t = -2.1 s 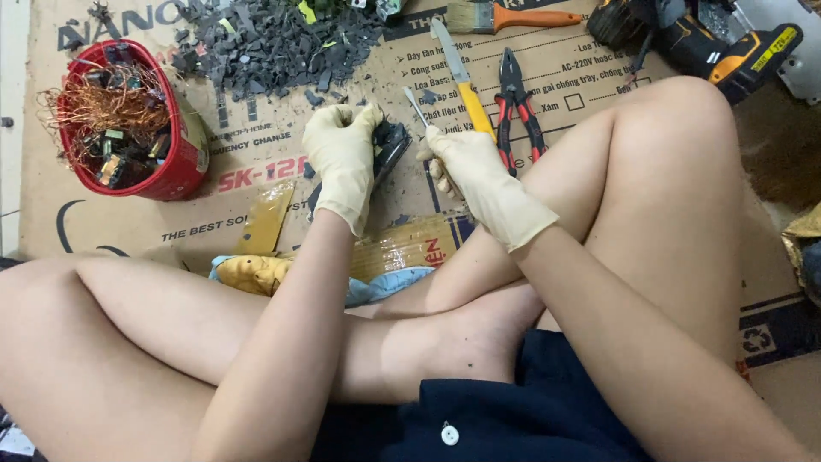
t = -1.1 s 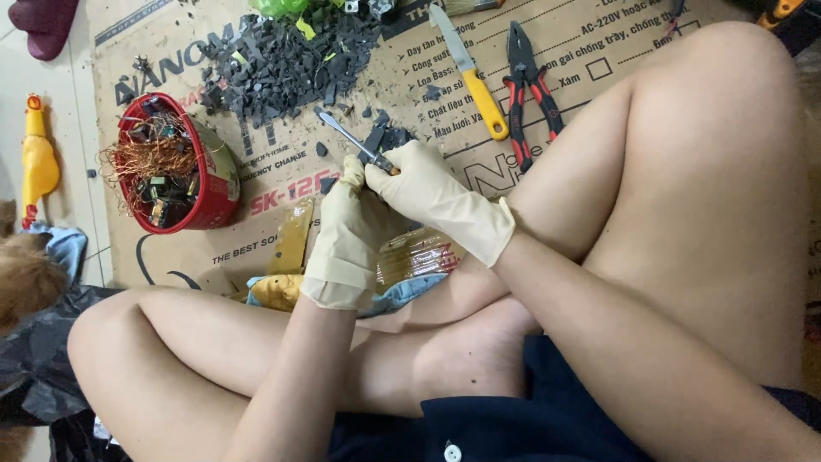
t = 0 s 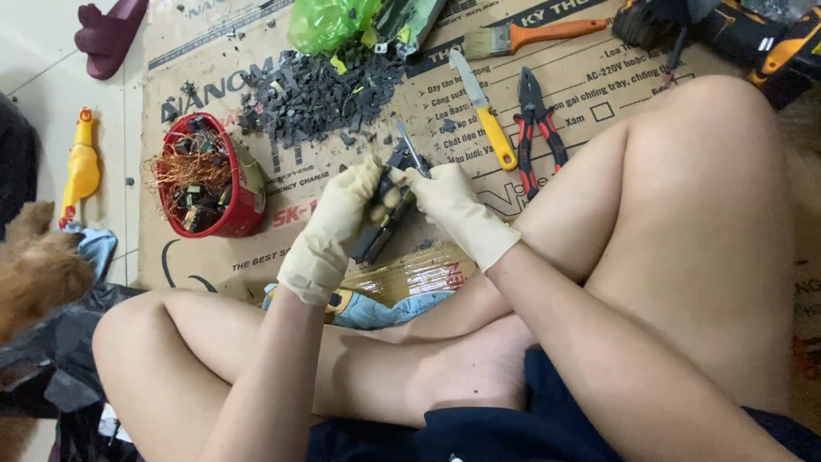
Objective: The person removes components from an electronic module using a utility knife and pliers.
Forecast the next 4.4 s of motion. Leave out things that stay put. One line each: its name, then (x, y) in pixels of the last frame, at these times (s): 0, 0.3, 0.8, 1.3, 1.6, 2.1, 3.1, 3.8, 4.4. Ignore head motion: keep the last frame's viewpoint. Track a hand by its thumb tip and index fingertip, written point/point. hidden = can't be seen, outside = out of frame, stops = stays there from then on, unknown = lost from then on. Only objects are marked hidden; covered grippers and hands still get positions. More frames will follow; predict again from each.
flathead screwdriver: (419, 160) (414, 166) (415, 171) (478, 117) (430, 180) (414, 192) (423, 191) (416, 200) (412, 203)
dark gray electronic module: (387, 209) (387, 209) (387, 209) (387, 209) (375, 193) (383, 193) stops
left hand: (374, 154)/(391, 176) (377, 173)/(393, 196) (381, 186)/(375, 222) (327, 194)/(332, 193) (398, 203)/(352, 186) (406, 215)/(368, 193) stops
right hand: (411, 173)/(415, 195) (407, 180)/(416, 201) (408, 185)/(414, 200) (472, 128)/(473, 138) (425, 190)/(428, 181) (416, 200)/(411, 184) (434, 200)/(424, 184) (413, 209)/(416, 200) (410, 214)/(409, 199)

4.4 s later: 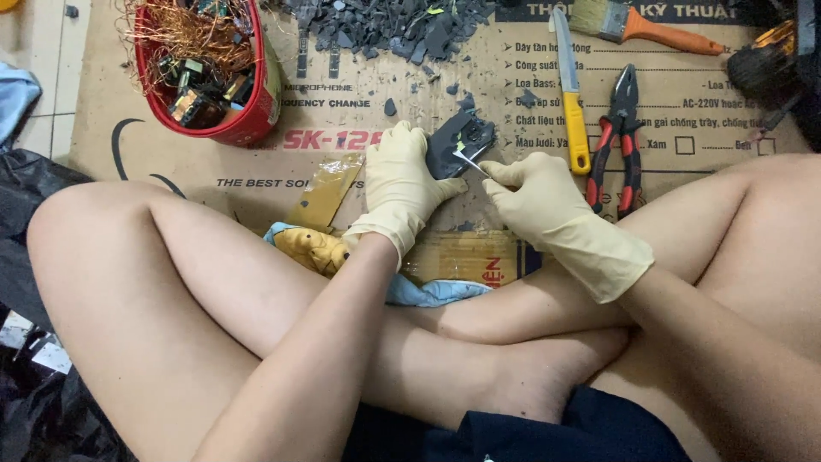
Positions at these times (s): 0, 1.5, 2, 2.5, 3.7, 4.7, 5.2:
left hand: (461, 189)/(428, 148) (462, 191)/(426, 154) (462, 191)/(427, 156) (466, 147)/(437, 141) (457, 132)/(433, 142) (431, 113)/(425, 128) (400, 108)/(361, 39)
right hand: (484, 186)/(482, 169) (481, 168)/(477, 177) (478, 181)/(470, 170) (479, 168)/(486, 162) (471, 174)/(473, 159) (471, 177)/(472, 158) (481, 175)/(470, 165)

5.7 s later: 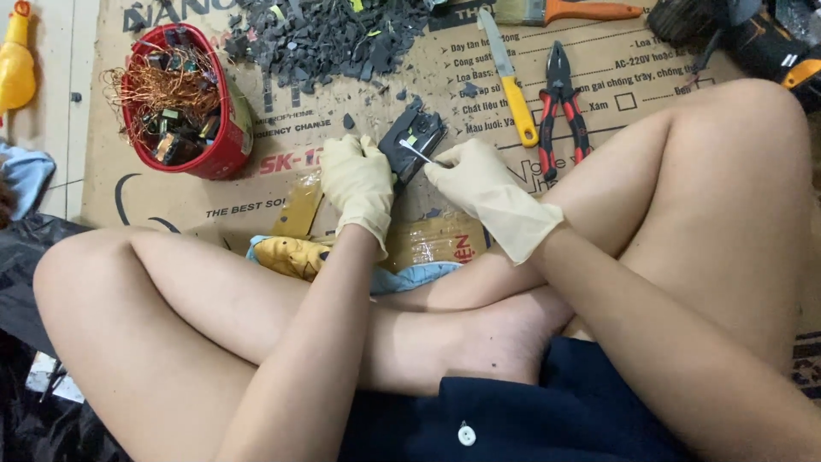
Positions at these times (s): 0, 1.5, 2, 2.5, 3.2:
right hand: (433, 172)/(429, 177) (433, 151)/(442, 168) (431, 176)/(433, 182) (431, 167)/(439, 187) (426, 159)/(435, 168)

